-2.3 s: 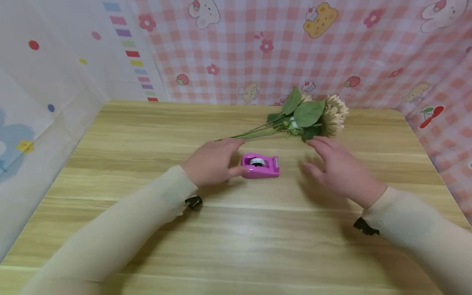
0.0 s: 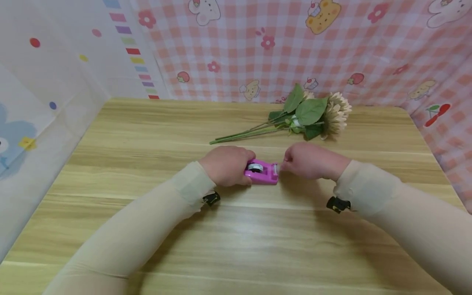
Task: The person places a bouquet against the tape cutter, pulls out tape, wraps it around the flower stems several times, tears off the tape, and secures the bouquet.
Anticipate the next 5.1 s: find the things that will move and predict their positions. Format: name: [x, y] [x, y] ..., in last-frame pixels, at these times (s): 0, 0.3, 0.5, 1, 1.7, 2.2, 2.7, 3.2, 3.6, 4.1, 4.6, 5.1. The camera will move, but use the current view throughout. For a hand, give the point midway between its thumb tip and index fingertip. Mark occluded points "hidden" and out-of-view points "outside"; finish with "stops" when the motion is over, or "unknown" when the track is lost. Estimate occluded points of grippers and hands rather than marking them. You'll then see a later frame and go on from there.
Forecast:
left hand: [250, 175] [250, 175] [250, 175] [250, 175] [250, 175] [237, 159] [226, 142] stops
right hand: [280, 169] [281, 170] [281, 170] [282, 171] [291, 171] [301, 170] [303, 168] [303, 169] [302, 170] [301, 171] [301, 171] [297, 172]

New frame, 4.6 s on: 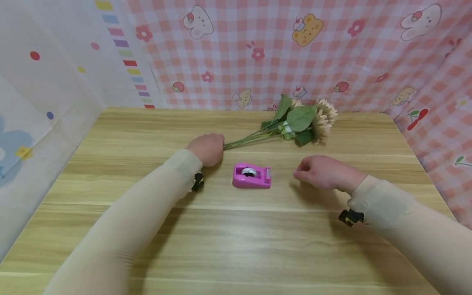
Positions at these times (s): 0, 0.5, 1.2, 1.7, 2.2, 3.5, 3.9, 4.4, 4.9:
artificial flower bouquet: [285, 129] [286, 129] [292, 125] [317, 129] [335, 165] [338, 161] [332, 161] [314, 150] [311, 148]
left hand: [219, 150] [222, 150] [234, 150] [255, 163] [268, 184] [260, 199] stops
right hand: [292, 174] [289, 175] [284, 175] [276, 213] [281, 242] [278, 169] [270, 171] stops

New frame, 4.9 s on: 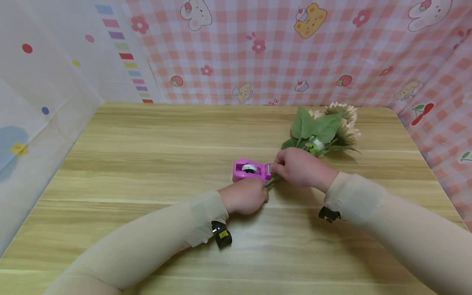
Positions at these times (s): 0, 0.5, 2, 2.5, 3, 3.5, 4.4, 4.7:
artificial flower bouquet: [313, 144] [308, 141] [303, 138] [298, 135] [295, 133] [292, 130] stops
left hand: [262, 195] [266, 195] [269, 186] stops

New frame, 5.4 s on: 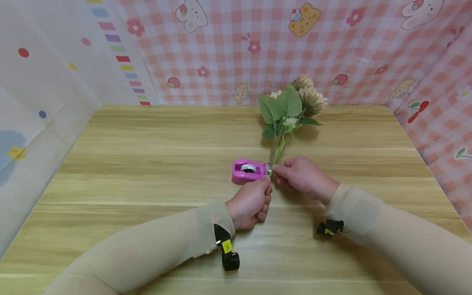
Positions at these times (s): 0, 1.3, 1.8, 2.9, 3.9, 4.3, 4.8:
artificial flower bouquet: [284, 127] [283, 124] [285, 124] [292, 124] [295, 119] [297, 116] [300, 114]
left hand: [267, 183] [271, 183] [274, 185] [270, 189] [253, 168] [254, 171] [254, 171]
right hand: [272, 174] [267, 165] [267, 163] [267, 161] [270, 160] stops

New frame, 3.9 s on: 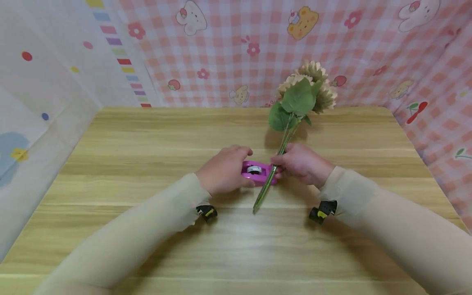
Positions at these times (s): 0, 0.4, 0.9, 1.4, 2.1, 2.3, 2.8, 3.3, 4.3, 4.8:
artificial flower bouquet: [294, 120] [296, 117] [299, 115] [303, 115] [308, 119] [309, 121] [310, 122] [312, 122] [316, 125] [319, 127]
right hand: [269, 161] [269, 160] [270, 158] [273, 159] [275, 158] [272, 158] [274, 161] [275, 158] [274, 155] [276, 153]

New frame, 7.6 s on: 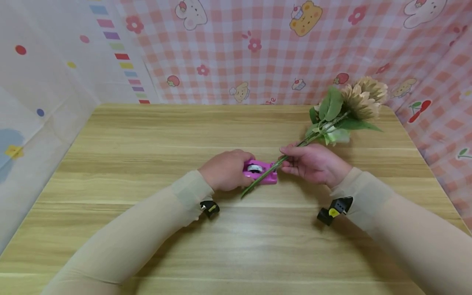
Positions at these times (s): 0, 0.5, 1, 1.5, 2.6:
artificial flower bouquet: [328, 127] [328, 126] [323, 129] [319, 130] [314, 124]

